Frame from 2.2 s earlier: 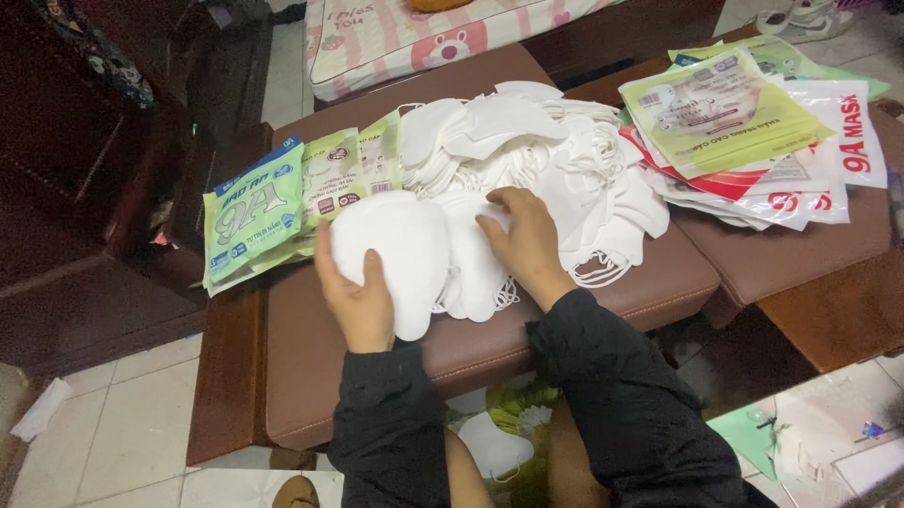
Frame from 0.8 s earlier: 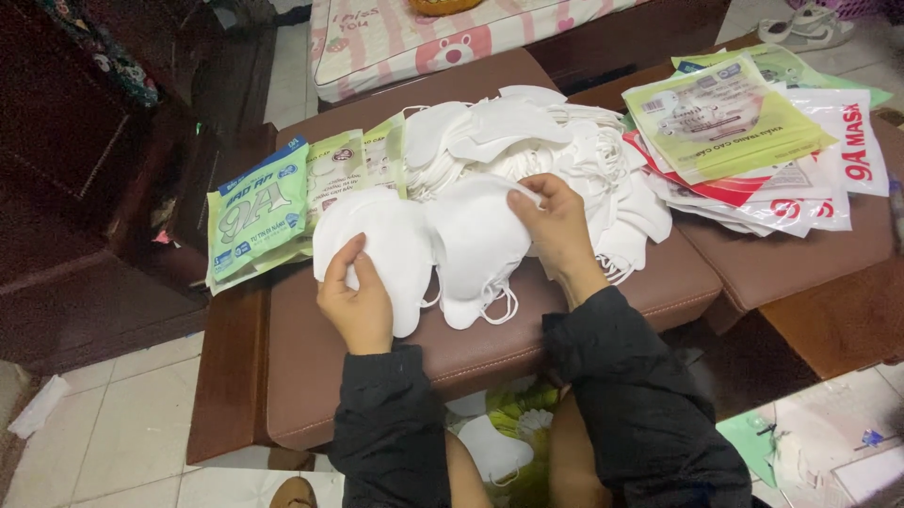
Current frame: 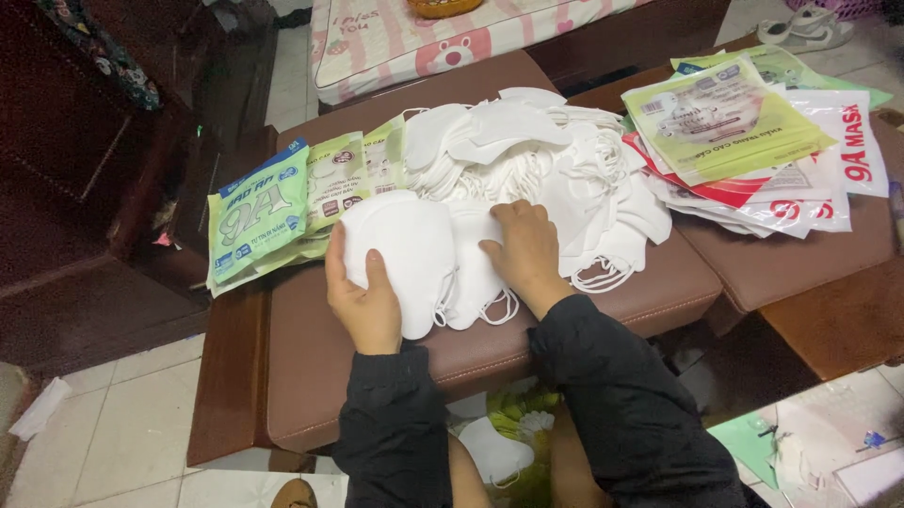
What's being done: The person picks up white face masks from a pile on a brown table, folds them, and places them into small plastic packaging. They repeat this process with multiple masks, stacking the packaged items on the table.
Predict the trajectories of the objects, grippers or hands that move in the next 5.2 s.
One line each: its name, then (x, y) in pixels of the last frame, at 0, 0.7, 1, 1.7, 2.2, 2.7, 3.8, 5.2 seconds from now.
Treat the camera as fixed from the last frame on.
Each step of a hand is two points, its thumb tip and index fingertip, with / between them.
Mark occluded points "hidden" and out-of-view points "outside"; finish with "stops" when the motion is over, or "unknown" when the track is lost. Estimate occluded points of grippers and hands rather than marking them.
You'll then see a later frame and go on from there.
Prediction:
stack of white face masks: (397, 257) (383, 255) (379, 254) (378, 257) (390, 260) (391, 259) (410, 264) (424, 265)
single white face mask: hidden (473, 266) (473, 266) (483, 224) (478, 273) (416, 267) hidden hidden
left hand: (370, 254)/(336, 224) (359, 254)/(361, 237) (354, 255)/(357, 236) (359, 257)/(360, 239) (373, 254)/(373, 239) (370, 255)/(366, 239) (394, 254)/(387, 242) (410, 249)/(404, 240)
right hand: (488, 241)/(496, 211) (505, 213)/(504, 208) (489, 242)/(497, 215) (514, 184)/(520, 181) (487, 212)/(496, 203) (489, 233)/(497, 209) (480, 208)/(483, 204) (482, 205)/(486, 201)

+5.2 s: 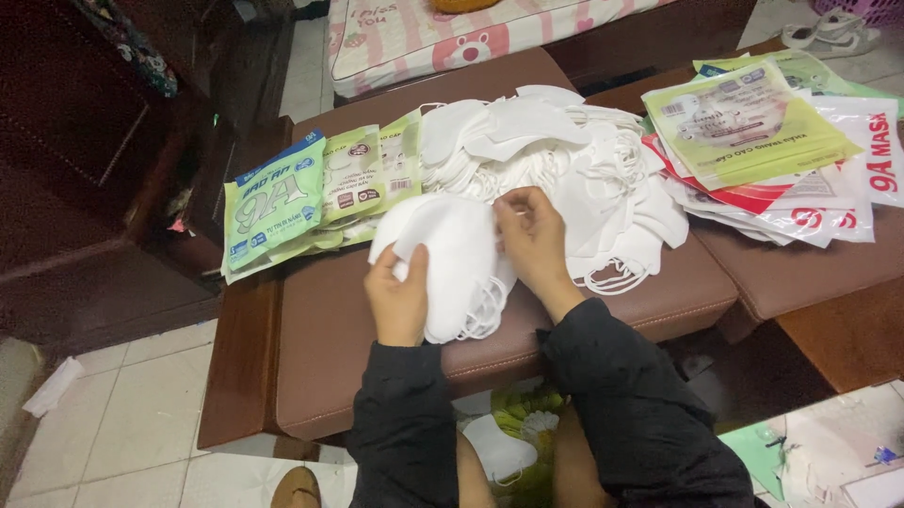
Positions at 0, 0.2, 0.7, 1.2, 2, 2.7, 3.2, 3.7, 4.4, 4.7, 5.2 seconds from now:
stack of white face masks: (438, 262) (410, 257) (383, 255) (451, 270) (461, 242) (438, 247) (441, 247) (446, 252) (445, 258) (448, 267) (416, 254)
single white face mask: hidden (491, 274) (497, 247) (464, 272) hidden hidden hidden hidden hidden hidden hidden
left hand: (425, 246)/(419, 237) (384, 249)/(356, 224) (367, 254)/(368, 237) (441, 250)/(423, 237) (396, 241)/(425, 236) (449, 250)/(408, 224) (462, 275)/(438, 265) (478, 277)/(424, 215) (478, 278)/(447, 246) (467, 280)/(445, 248) (397, 241)/(405, 224)
right hand: (499, 204)/(503, 200) (497, 227)/(514, 198) (523, 200)/(526, 193) (495, 216)/(501, 204) (489, 262)/(487, 245) (450, 285)/(463, 238) (451, 276)/(456, 254) (456, 275)/(460, 256) (465, 276)/(463, 262) (470, 276)/(464, 264) (491, 245)/(482, 221)

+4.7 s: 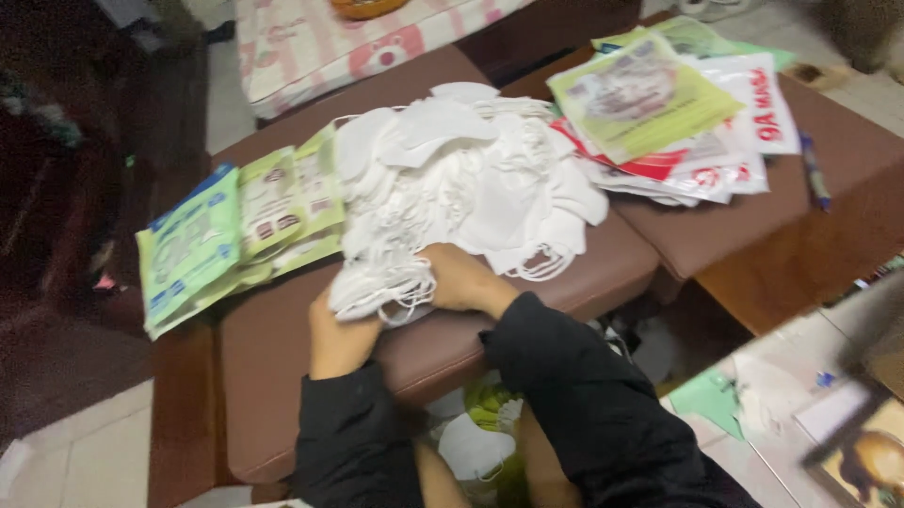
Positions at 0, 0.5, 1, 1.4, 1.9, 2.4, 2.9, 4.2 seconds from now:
stack of white face masks: (379, 286) (341, 280) stops
left hand: (399, 297)/(371, 268) (315, 271)/(326, 250) (321, 270)/(335, 249) (322, 272)/(333, 251) (321, 269)/(331, 247) stops
right hand: (403, 291)/(397, 279) (409, 261)/(400, 236) (403, 269)/(396, 241) (405, 264)/(401, 240) (403, 264)/(398, 243) (405, 263)/(401, 240) (397, 265)/(399, 242) (400, 253)/(390, 239)

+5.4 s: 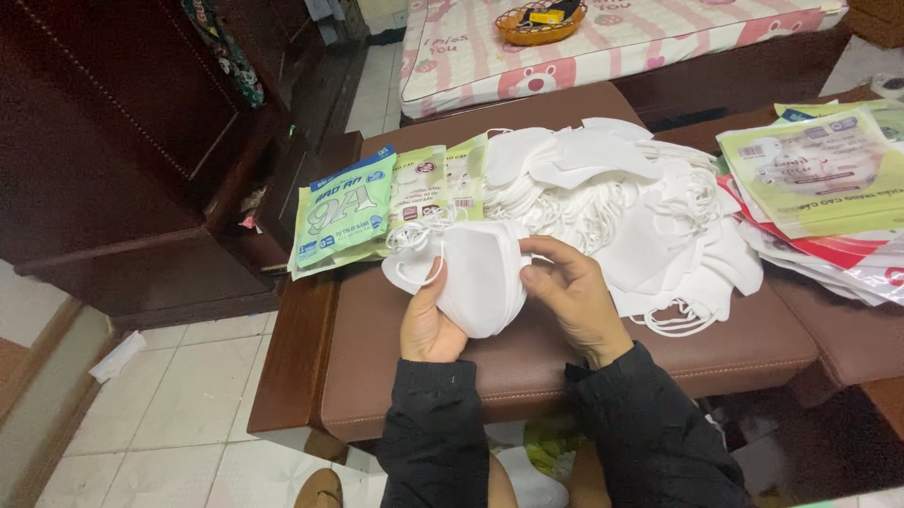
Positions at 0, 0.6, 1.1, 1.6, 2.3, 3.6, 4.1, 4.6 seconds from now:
stack of white face masks: (462, 274) (463, 274) (463, 273) (463, 274) (462, 273) (463, 272) (487, 283) (460, 270)
left hand: (443, 257)/(451, 241) (445, 255)/(452, 241) (445, 255)/(451, 241) (443, 257)/(452, 242) (444, 255)/(450, 240) (447, 253)/(451, 238) (507, 310)/(485, 293) (491, 279)/(445, 253)
right hand: (525, 267)/(519, 247) (518, 276)/(515, 243) (526, 263)/(514, 242) (521, 272)/(518, 236) (515, 280)/(514, 244) (516, 271)/(528, 212) (508, 309)/(509, 257) (672, 236)/(666, 217)

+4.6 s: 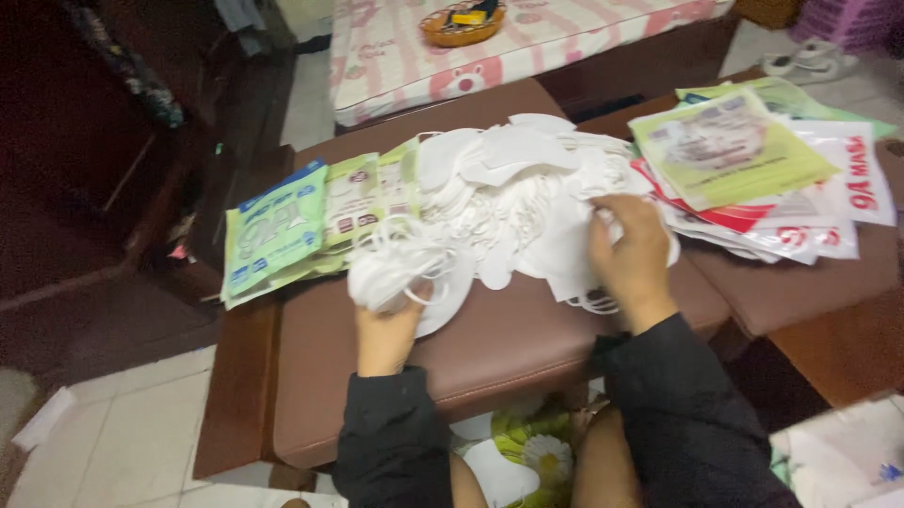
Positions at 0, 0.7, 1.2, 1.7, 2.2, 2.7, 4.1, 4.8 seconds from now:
stack of white face masks: (407, 275) (391, 277) (271, 312) (354, 270) (398, 272) (435, 256) (447, 300) (445, 316)
yellow-green plastic mask pouch: (729, 147) (718, 147) (415, 179) (413, 317) (391, 361) (376, 350) (362, 351) (380, 331)
left hand: (438, 281)/(391, 260) (420, 272)/(378, 245) (317, 305)/(273, 286) (379, 274)/(342, 249) (420, 300)/(403, 290) (450, 334)/(421, 312) (404, 305)/(394, 297) (403, 296)/(399, 287)
right hand: (602, 219)/(594, 202) (691, 198)/(695, 191) (472, 281)/(465, 262) (448, 319)/(443, 323) (433, 282)/(428, 262) (459, 261)/(457, 242) (466, 295)/(464, 271) (458, 312)/(448, 293)

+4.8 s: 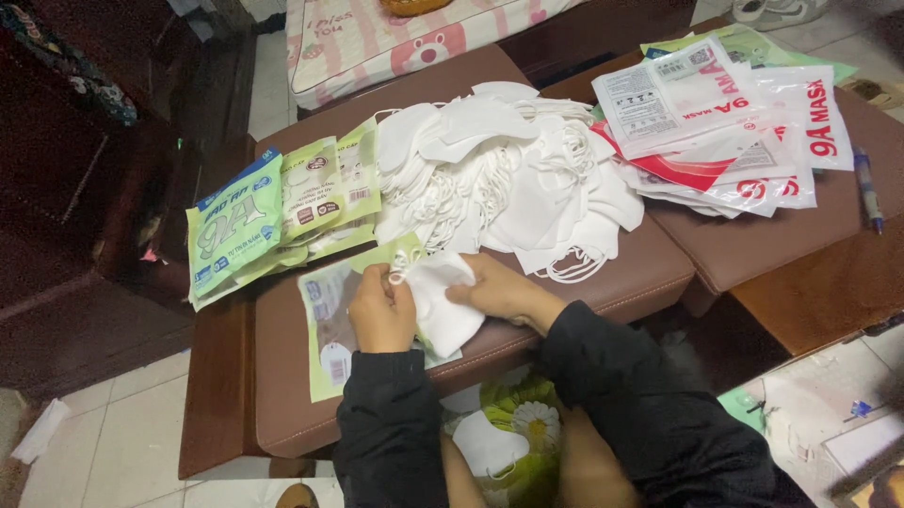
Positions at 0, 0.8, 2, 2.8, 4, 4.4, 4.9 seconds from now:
stack of white face masks: (435, 296) (387, 289) (336, 334) (344, 352) (365, 336) (378, 318) (432, 299)
yellow-green plastic mask pouch: (370, 317) (377, 289) (352, 332) (364, 340) (337, 316) (357, 297) (421, 285)
left hand: (391, 280)/(385, 271) (424, 276)/(424, 265) (403, 279)/(398, 263) (400, 280)/(394, 264) (254, 304)/(258, 312) (280, 284)/(277, 290) (337, 287)/(332, 284)
right hand: (448, 291)/(436, 272) (418, 297)/(417, 275) (417, 320)/(407, 314) (424, 314)/(411, 313) (409, 275)/(415, 207) (405, 273)/(394, 279) (456, 222)/(452, 228)

